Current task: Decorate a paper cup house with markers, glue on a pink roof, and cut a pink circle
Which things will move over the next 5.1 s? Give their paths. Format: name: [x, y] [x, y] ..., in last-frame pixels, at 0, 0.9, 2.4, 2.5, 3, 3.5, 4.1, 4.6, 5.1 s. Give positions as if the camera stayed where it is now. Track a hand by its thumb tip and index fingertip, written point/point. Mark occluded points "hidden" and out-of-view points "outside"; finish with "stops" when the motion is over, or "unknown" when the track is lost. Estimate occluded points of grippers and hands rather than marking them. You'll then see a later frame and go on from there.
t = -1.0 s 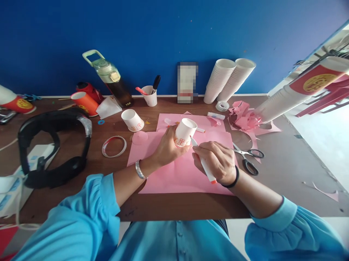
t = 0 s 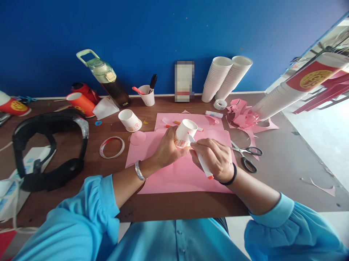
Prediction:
white marker with red end: [202, 161] [203, 164] [207, 157] [207, 156] [208, 155] [208, 155] [206, 158] [205, 159] [206, 165]
left hand: [189, 146]/[182, 134] [188, 145]/[182, 132] [191, 146]/[186, 134] [191, 146]/[186, 136] [191, 146]/[186, 136] [188, 148]/[186, 137] [189, 146]/[187, 140] [191, 146]/[189, 140] [190, 145]/[185, 137]
right hand: [193, 149]/[190, 147] [193, 151]/[190, 152] [197, 145]/[194, 143] [198, 145]/[195, 142] [198, 143]/[196, 144] [199, 144]/[195, 143] [196, 146]/[193, 145] [196, 147]/[192, 147] [194, 153]/[191, 151]

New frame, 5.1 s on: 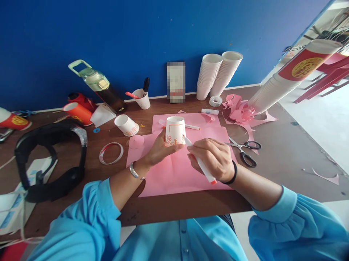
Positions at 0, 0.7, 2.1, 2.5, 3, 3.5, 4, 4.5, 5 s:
white marker with red end: [202, 164] [193, 161] [193, 159] [195, 158] [196, 154] [198, 153] [198, 161] [195, 158] [194, 157]
right hand: [189, 153]/[185, 151] [184, 154]/[180, 150] [185, 151]/[182, 150] [187, 149]/[184, 148] [189, 146]/[184, 142] [189, 145]/[186, 144] [187, 153]/[183, 150] [187, 150]/[181, 146] [186, 150]/[180, 146]

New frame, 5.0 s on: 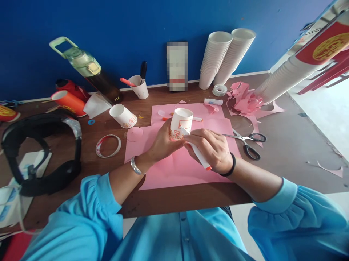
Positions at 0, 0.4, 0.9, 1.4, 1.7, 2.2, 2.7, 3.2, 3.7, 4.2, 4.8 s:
white marker with red end: [197, 151] [199, 149] [201, 145] [203, 144] [204, 144] [204, 145] [204, 145] [202, 148] [201, 149] [206, 148] [211, 120]
left hand: [190, 140]/[182, 126] [190, 139]/[181, 124] [189, 137]/[182, 127] [188, 135]/[181, 124] [189, 135]/[183, 125] [190, 137]/[183, 127] [189, 139]/[182, 125] [190, 140]/[183, 128] [190, 139]/[183, 127] [189, 137]/[183, 126] [177, 135]/[185, 124]
right hand: [188, 142]/[182, 138] [190, 140]/[186, 135] [192, 135]/[190, 134] [193, 135]/[190, 132] [194, 134]/[191, 132] [194, 137]/[190, 133] [194, 137]/[189, 134] [193, 139]/[186, 138] [193, 140]/[186, 139] [192, 144]/[190, 136] [185, 145]/[200, 111]

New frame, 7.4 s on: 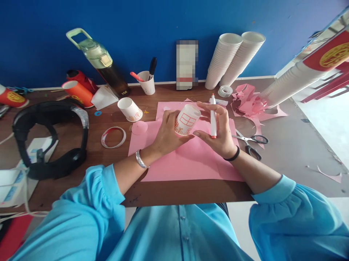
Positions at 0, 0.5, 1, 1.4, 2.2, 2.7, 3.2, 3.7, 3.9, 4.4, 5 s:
white paper cup with red drawings: [187, 120] [192, 123] [191, 125] [184, 119] [183, 119] [181, 118] [181, 116] [182, 118] [184, 120] [187, 122] [196, 125]
white marker with red end: [213, 117] [219, 115] [222, 115] [239, 121] [221, 137] [215, 129] [212, 131] [210, 131] [210, 132] [214, 126] [222, 122]
left hand: [196, 137]/[184, 114] [197, 142]/[189, 113] [198, 145]/[193, 118] [195, 135]/[186, 116] [194, 133]/[183, 115] [195, 133]/[182, 115] [190, 130]/[183, 115] [196, 135]/[183, 116] [197, 138]/[186, 117] [197, 139]/[184, 115] [197, 145]/[194, 117]
right hand: [193, 138]/[205, 108] [202, 125]/[208, 105] [210, 120]/[210, 103] [227, 113]/[217, 113] [207, 129]/[202, 125] [200, 129]/[199, 120] [196, 130]/[198, 123] [195, 132]/[200, 127] [193, 130]/[201, 126] [194, 135]/[205, 117] [202, 129]/[212, 111]

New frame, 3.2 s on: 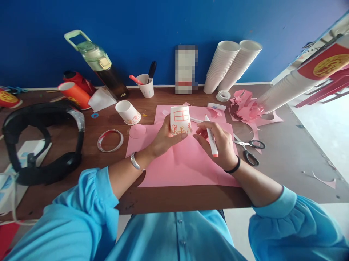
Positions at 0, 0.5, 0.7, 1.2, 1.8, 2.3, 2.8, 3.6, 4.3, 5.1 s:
white paper cup with red drawings: [181, 120] [181, 123] [183, 124] [186, 126] [195, 129] [184, 121] [183, 122] [185, 123] stops
white marker with red end: [211, 136] [209, 136] [209, 137] [213, 132] [221, 127] [234, 127] [223, 156] [215, 156] stops
left hand: [190, 135]/[182, 120] [195, 140]/[182, 120] [196, 143]/[185, 122] [196, 144]/[184, 119] [196, 150]/[193, 122] [190, 138]/[186, 118] [192, 139]/[188, 124] [196, 140]/[191, 124] stops
right hand: [195, 135]/[198, 128] [194, 137]/[199, 132] [192, 135]/[200, 131] [193, 140]/[205, 122] [201, 135]/[211, 117] [227, 121]/[218, 108] [203, 143]/[204, 145] [201, 141]/[198, 141] stops

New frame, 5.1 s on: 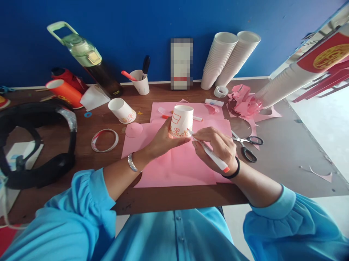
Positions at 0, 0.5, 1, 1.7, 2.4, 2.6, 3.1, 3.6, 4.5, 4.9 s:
white marker with red end: [210, 152] [209, 152] [209, 152] [218, 149] [215, 145] [209, 143] [220, 153] [214, 152] [212, 153] [213, 155]
left hand: [193, 139]/[186, 121] [193, 139]/[187, 123] [193, 140]/[186, 122] [187, 135]/[185, 118] [185, 134]/[188, 120] [185, 135]/[189, 123] [187, 137]/[188, 130] stops
right hand: [196, 140]/[192, 139] [195, 139]/[192, 139] [194, 139]/[192, 140] [202, 137]/[200, 131] [201, 136]/[196, 130] [197, 137]/[193, 128] [204, 140]/[198, 134] [199, 140]/[198, 141] [197, 140]/[196, 141] [197, 142]/[196, 143]

